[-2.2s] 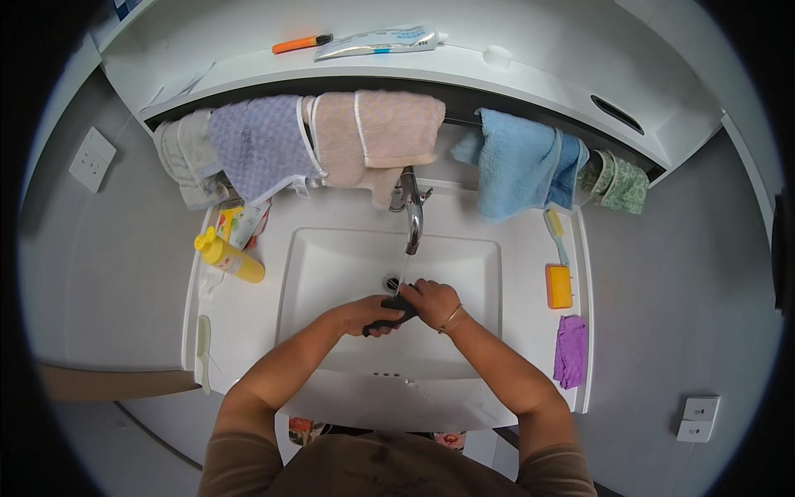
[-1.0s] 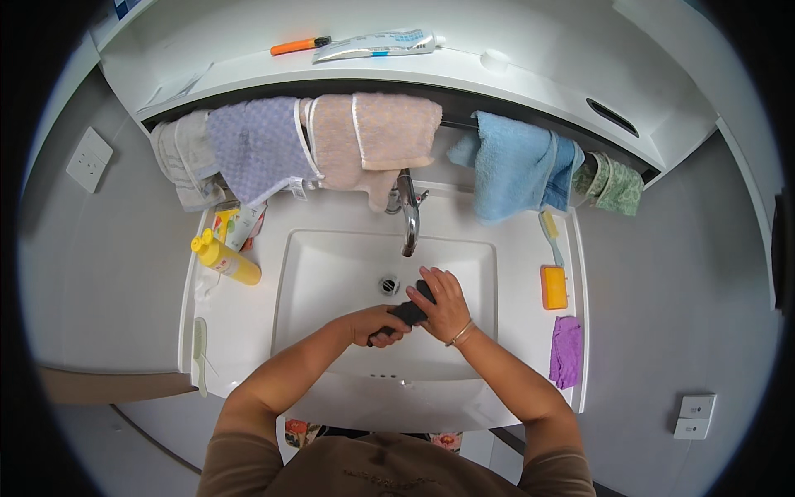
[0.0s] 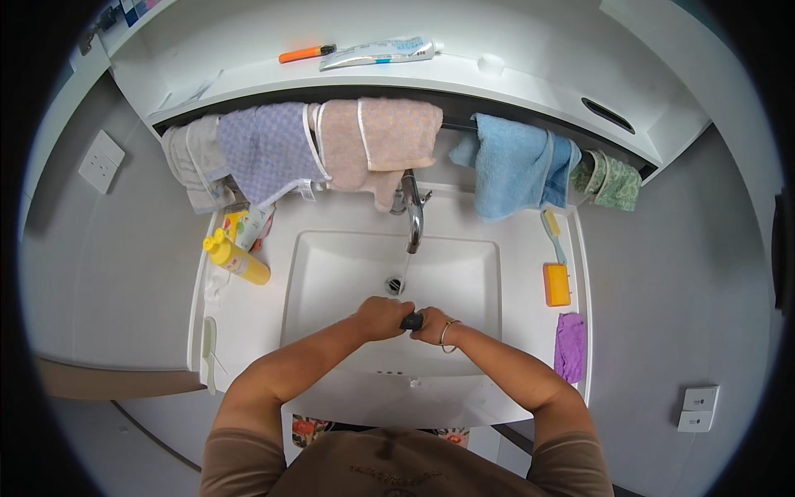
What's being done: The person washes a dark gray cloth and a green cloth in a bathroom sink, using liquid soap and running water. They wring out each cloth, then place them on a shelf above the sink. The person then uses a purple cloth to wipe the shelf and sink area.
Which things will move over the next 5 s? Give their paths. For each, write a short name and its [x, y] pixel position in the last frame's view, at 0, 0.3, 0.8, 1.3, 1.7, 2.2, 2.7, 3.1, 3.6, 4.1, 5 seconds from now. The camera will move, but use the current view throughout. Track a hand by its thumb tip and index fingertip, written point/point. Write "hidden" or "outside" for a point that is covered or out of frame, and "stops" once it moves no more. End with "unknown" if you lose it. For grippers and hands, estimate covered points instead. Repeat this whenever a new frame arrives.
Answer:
dark gray cloth: [411, 321] [411, 326] [407, 299] [403, 285] [402, 283] [414, 303] [408, 306] [385, 304] [382, 309] [408, 292] [408, 323]
left hand: [401, 326]/[400, 317] [403, 328]/[402, 319] [394, 306]/[390, 296] [399, 303]/[399, 281] [401, 302]/[394, 280] [340, 285]/[348, 280] [348, 281]/[352, 267] [342, 277]/[384, 275] [293, 287]/[325, 286] [336, 289]/[340, 295] [294, 297]/[299, 290]
right hand: [413, 336]/[420, 332] [406, 345]/[415, 344] [419, 307]/[413, 297] [428, 202]/[429, 196] [428, 268]/[425, 288] [457, 296]/[457, 289] [472, 291]/[467, 286] [412, 303]/[407, 302] [464, 304]/[457, 302] [484, 292]/[479, 298] [520, 323]/[515, 320]

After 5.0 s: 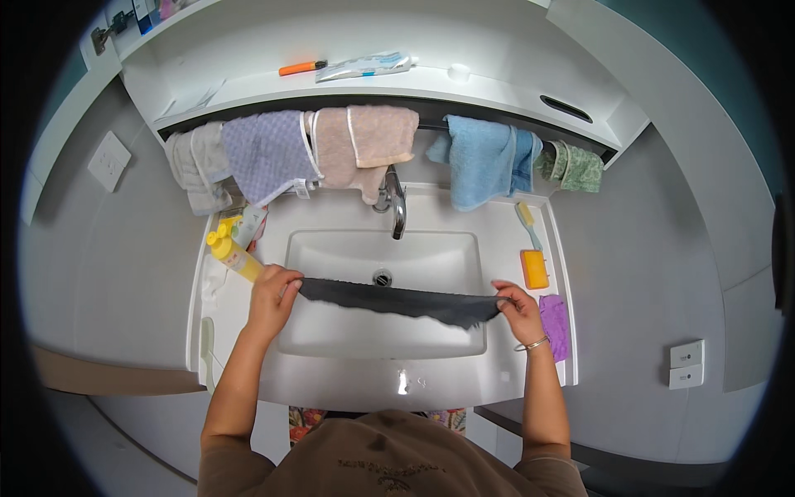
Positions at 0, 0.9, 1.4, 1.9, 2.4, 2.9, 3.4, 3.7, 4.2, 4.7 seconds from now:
dark gray cloth: [397, 302] [421, 293] [388, 337] [327, 425] [242, 394] [263, 400] [466, 410] [483, 395] [510, 317] [498, 285]
left hand: [292, 285]/[296, 277] [385, 283]/[393, 269] [359, 314]/[355, 286] [365, 390]/[364, 366] [296, 383]/[288, 357] [297, 393]/[286, 367] [439, 398]/[450, 379] [449, 391]/[461, 371] [488, 334]/[496, 317] [499, 316]/[490, 288]
right hand: [500, 298]/[496, 296] [453, 277]/[447, 264] [424, 300]/[422, 296] [396, 371]/[399, 355] [297, 377]/[294, 353] [296, 393]/[295, 365] [470, 395]/[489, 375] [470, 381]/[496, 365] [498, 331]/[517, 313] [523, 298]/[530, 291]

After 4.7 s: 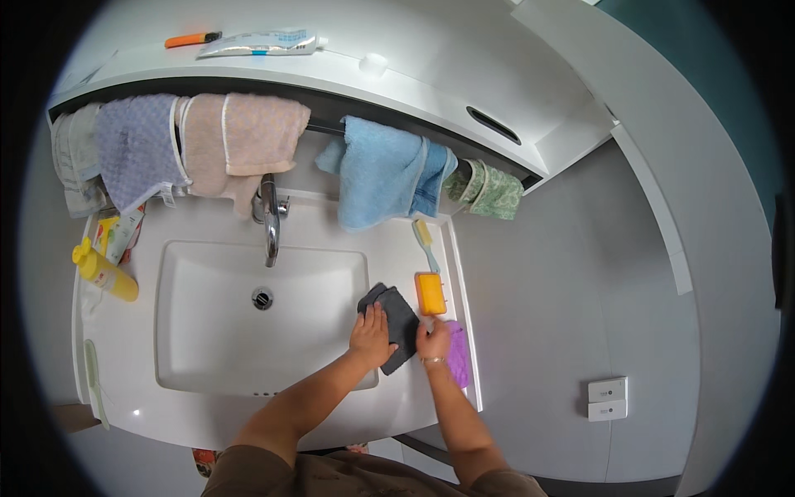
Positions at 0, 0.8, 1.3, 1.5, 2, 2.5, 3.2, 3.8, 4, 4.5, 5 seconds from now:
dark gray cloth: [391, 324] [395, 306] [414, 288] [419, 291] [427, 293] stops
green patterned cloth: [488, 190] [488, 190] [488, 190] [488, 190] [488, 190] [488, 190] [488, 190] [440, 326] [357, 336] [279, 311] [265, 279]
orange rectangular sponge: [430, 293] [429, 291] [463, 304] [464, 307] [431, 294] [437, 291] stops
left hand: [393, 345]/[382, 315] [395, 348]/[397, 320] [412, 317]/[419, 295] [397, 313]/[400, 290] [374, 314]/[375, 287] [308, 319]/[306, 294] [346, 326]/[343, 300] [363, 314]/[379, 323] [324, 313]/[328, 309] [241, 306]/[241, 299] [237, 286]/[249, 275]
right hand: [419, 326]/[427, 318] [420, 305]/[450, 284] [454, 318]/[483, 299] [454, 322]/[482, 302] [421, 310]/[450, 290] [426, 308]/[455, 290] [488, 213]/[482, 216] [471, 324]/[454, 299] [395, 308]/[381, 303] [324, 275]/[321, 286] [286, 207]/[299, 218]

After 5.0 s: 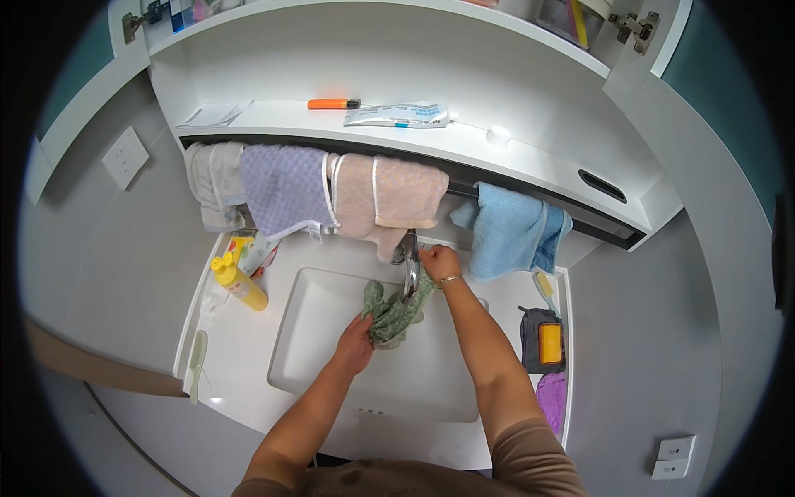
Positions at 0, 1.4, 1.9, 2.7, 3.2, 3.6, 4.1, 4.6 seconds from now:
green patterned cloth: [394, 312] [398, 329] [396, 323] [400, 318] [391, 327] [391, 341] [397, 343] [396, 351]
left hand: [367, 315]/[379, 306] [373, 306]/[390, 302] [374, 312]/[382, 303] [373, 312]/[385, 302] [367, 315]/[383, 303] [372, 319]/[383, 315] [389, 311]/[400, 324] [385, 321]/[397, 329]
right hand: [418, 251]/[428, 262] [413, 313]/[401, 314] [422, 278]/[424, 284] [418, 253]/[423, 262] [420, 328]/[403, 334] [397, 337]/[400, 331] [413, 308]/[412, 319] [408, 307]/[404, 319]

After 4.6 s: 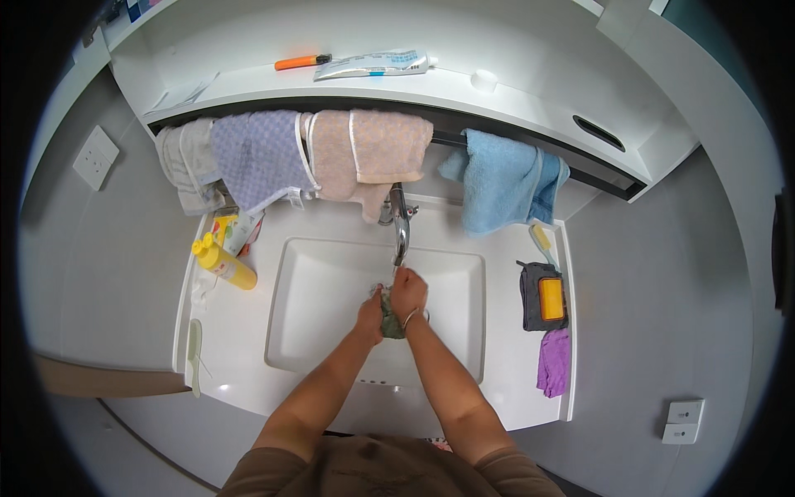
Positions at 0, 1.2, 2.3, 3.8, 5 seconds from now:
green patterned cloth: [390, 317] [383, 316] [378, 304] [368, 315] [338, 315]
left hand: [377, 286]/[390, 294] [375, 279]/[391, 286] [362, 287]/[360, 289] [340, 323]/[342, 309] [333, 329]/[333, 320]
right hand: [399, 269]/[395, 282] [388, 268]/[391, 281] [413, 282]/[410, 285] [421, 326]/[428, 308] [381, 304]/[376, 294]

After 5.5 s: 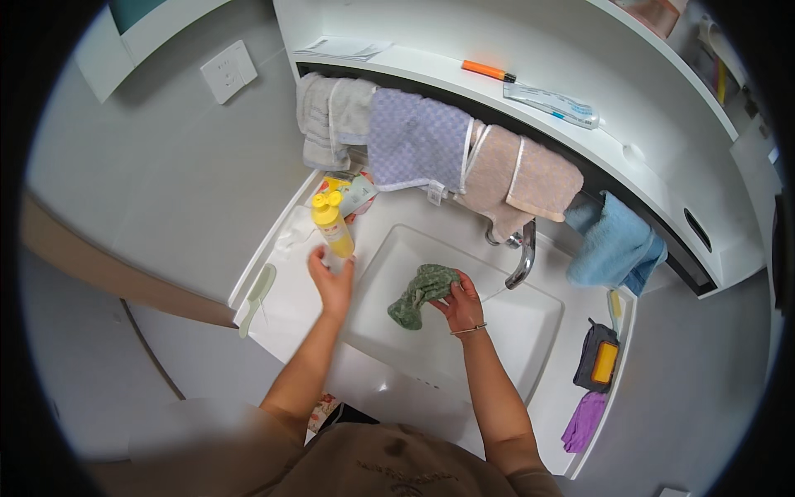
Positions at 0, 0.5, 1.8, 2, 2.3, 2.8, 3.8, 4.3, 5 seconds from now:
green patterned cloth: [424, 292] [447, 303] [480, 332] [480, 332] [480, 332] [480, 332] [456, 317] [462, 315] [465, 311]
yellow liquid soap bottle: [333, 227] [429, 283] [430, 310] [388, 295] [412, 307] [410, 303] [323, 234] [315, 236] [315, 236]
left hand: [352, 261]/[330, 249] [403, 294]/[411, 270] [426, 317]/[443, 299] [384, 308]/[401, 289] [405, 322]/[422, 298] [403, 320]/[418, 293] [334, 253]/[312, 240] [421, 319]/[420, 307] [441, 301]/[450, 308]
right hand: [452, 284]/[449, 271] [473, 305]/[472, 295] [502, 345]/[504, 339] [499, 347]/[502, 341] [494, 337]/[495, 332] [494, 325]/[492, 321] [500, 330]/[498, 326] [480, 336]/[490, 327] [451, 323]/[452, 322]

